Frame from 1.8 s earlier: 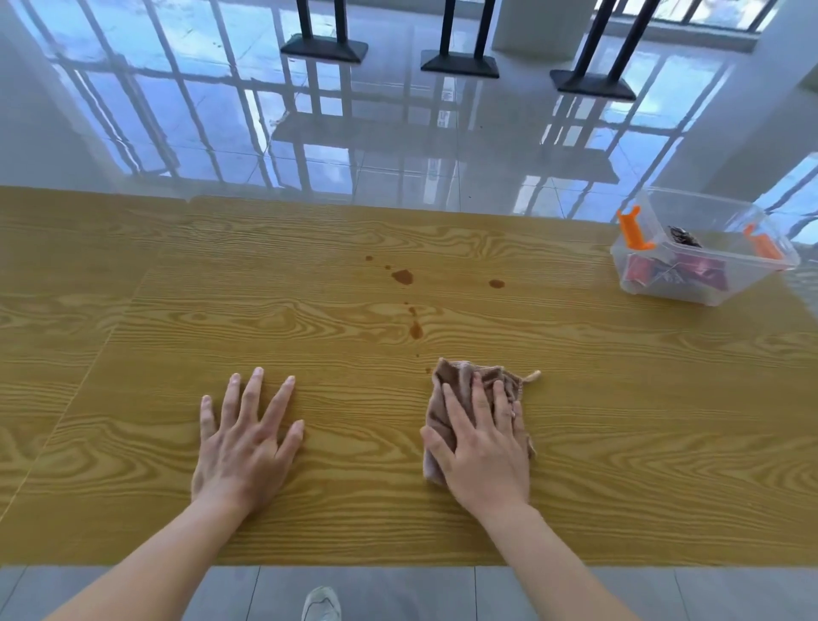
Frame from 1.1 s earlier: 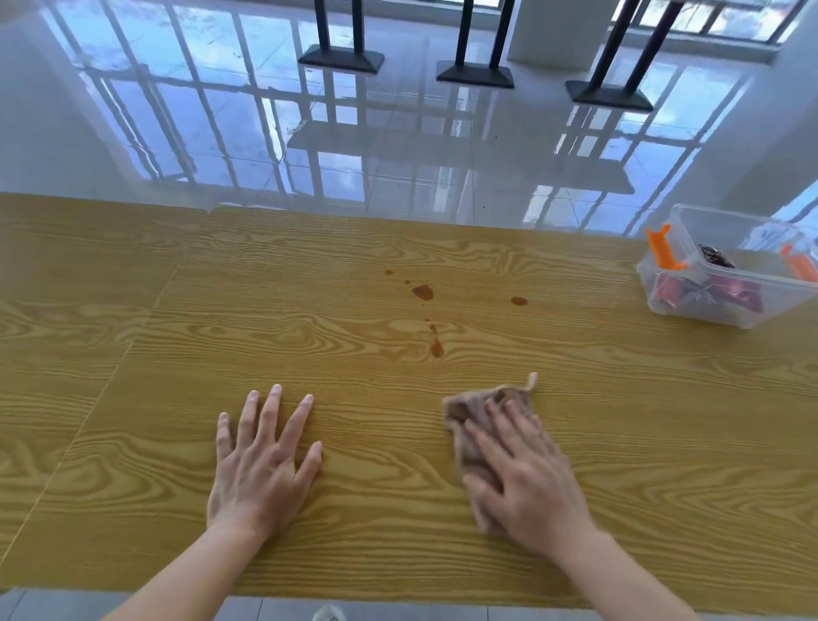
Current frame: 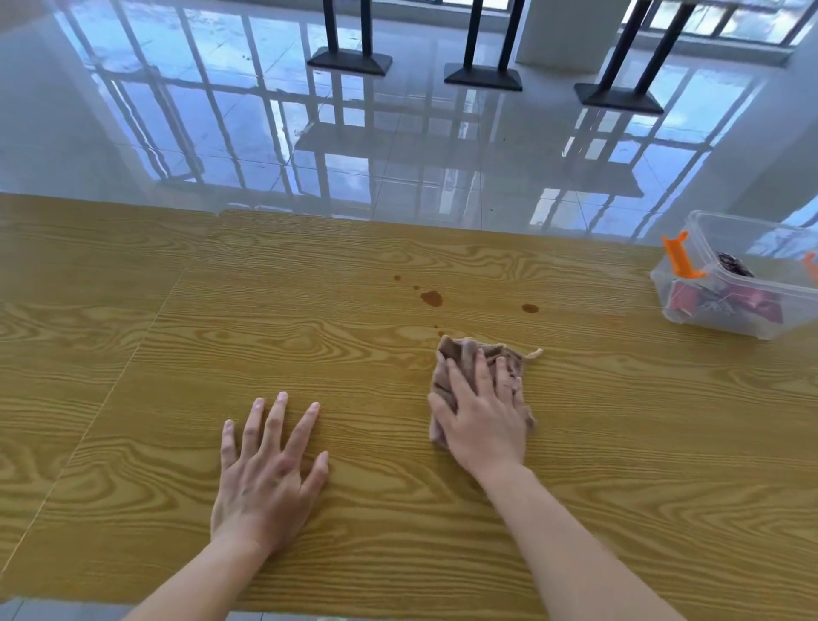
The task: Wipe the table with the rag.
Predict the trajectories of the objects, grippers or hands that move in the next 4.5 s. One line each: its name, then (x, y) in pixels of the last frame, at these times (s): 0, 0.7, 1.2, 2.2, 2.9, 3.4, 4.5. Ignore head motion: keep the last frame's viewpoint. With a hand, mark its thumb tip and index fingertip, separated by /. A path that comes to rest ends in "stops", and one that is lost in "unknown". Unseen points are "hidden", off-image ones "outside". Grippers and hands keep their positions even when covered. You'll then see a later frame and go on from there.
brown cloth rag: (479, 389) (434, 447) (497, 411) (585, 365) (561, 312) (503, 305) (427, 346)
left hand: (323, 456)/(311, 407) (324, 458)/(312, 408) (371, 381)/(356, 343) (372, 381)/(358, 340) (374, 382)/(359, 341) (373, 387)/(359, 350) (359, 381)/(352, 355)
right hand: (435, 392)/(451, 355) (410, 476)/(402, 426) (473, 433)/(471, 392) (562, 375)/(572, 343) (530, 301)/(543, 280) (467, 303)/(480, 278) (396, 363)/(396, 328)

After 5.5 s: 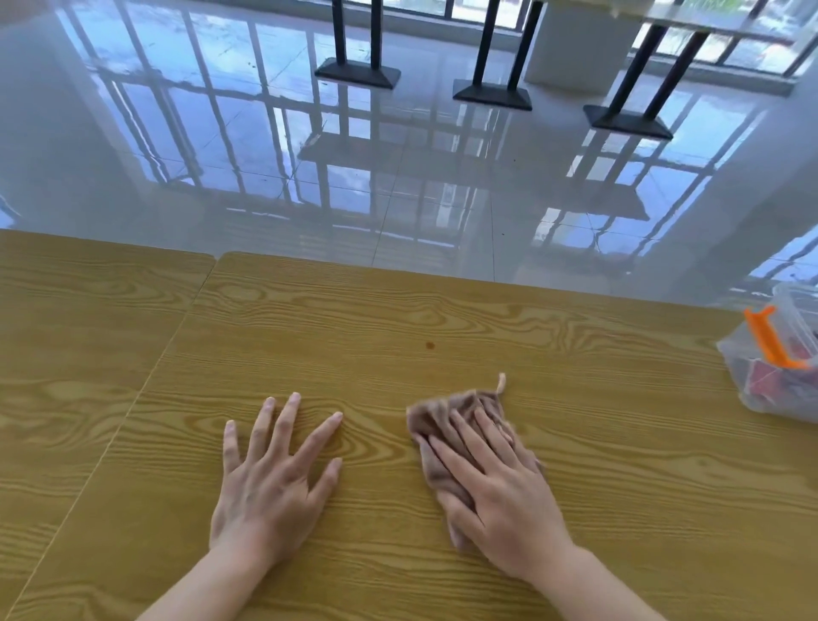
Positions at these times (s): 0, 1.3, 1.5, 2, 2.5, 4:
brown cloth rag: (469, 461) (500, 344) (417, 442) (449, 384) (389, 362) (277, 534)
left hand: (336, 458)/(335, 411) (337, 463)/(332, 418) (322, 457)/(312, 422) (325, 459)/(312, 423) (217, 527)/(223, 468) (256, 559)/(264, 478)
right hand: (442, 489)/(437, 435) (464, 341)/(477, 311) (401, 478)/(385, 429) (410, 396)/(414, 355) (345, 368)/(361, 335) (264, 617)/(305, 513)

